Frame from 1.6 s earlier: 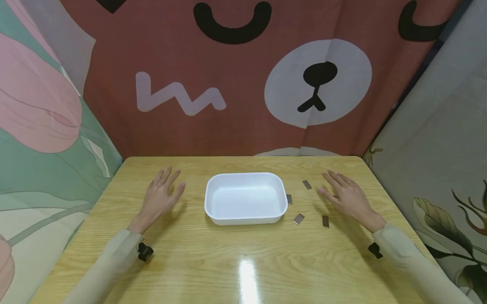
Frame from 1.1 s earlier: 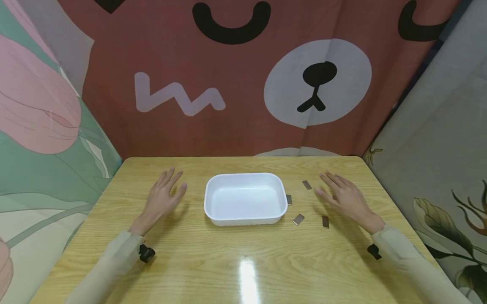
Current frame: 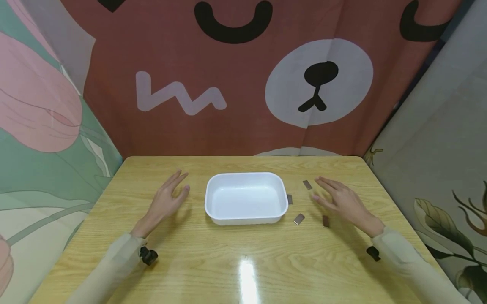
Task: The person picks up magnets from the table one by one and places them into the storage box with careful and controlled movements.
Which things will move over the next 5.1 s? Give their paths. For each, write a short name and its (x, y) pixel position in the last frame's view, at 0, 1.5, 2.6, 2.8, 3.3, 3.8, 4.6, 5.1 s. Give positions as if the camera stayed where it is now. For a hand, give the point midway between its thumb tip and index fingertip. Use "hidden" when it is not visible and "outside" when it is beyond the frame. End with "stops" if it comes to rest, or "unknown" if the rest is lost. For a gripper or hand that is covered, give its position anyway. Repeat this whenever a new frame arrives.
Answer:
left hand: (189, 180) (196, 185) (203, 190) (204, 192) (206, 193) (208, 194) stops
right hand: (319, 190) (313, 205) (306, 216) (305, 218) stops

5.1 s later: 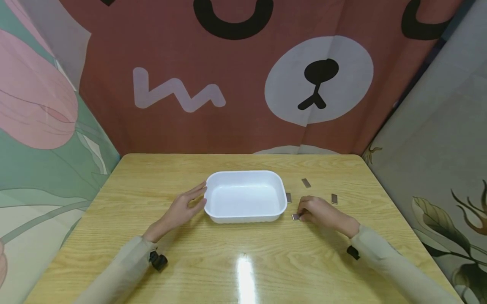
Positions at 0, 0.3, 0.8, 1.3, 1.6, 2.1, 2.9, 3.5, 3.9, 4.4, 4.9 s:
small rectangular metal magnet: (296, 216) (296, 216) (296, 217) (296, 217) (296, 216) (297, 213) (299, 203) (296, 200) (292, 199) (285, 200) (279, 203)
right hand: (301, 218) (301, 217) (301, 218) (302, 219) (303, 218) (304, 214) (308, 204) (306, 200) (300, 199) (292, 200) (285, 202)

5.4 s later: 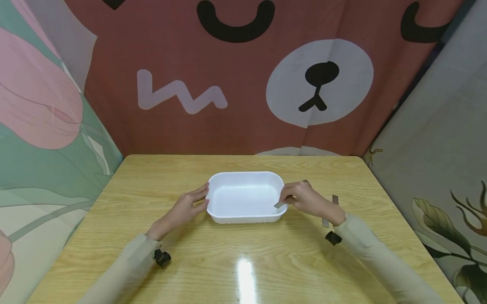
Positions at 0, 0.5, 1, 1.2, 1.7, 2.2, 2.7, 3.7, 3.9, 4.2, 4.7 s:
small rectangular metal magnet: (279, 204) (274, 207) (271, 209) stops
right hand: (283, 203) (279, 205) (275, 206) (275, 207) (275, 207) (280, 204) (278, 205) (273, 207) (272, 208) (272, 207) (271, 202)

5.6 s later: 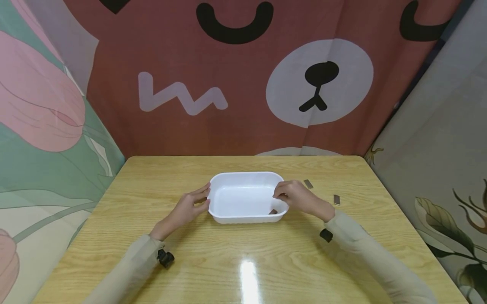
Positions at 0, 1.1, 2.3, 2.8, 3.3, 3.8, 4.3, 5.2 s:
right hand: (277, 198) (280, 197) (287, 193) (288, 193) (290, 192) (292, 193) (292, 199) (291, 202)

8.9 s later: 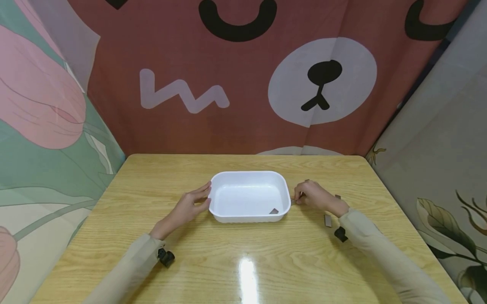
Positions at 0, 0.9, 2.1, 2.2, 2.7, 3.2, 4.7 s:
small rectangular metal magnet: (294, 201) (294, 199) (292, 192) (292, 192) (291, 188) (291, 185) (283, 179)
right hand: (298, 202) (299, 199) (299, 192) (300, 191) (297, 188) (297, 185) (291, 179)

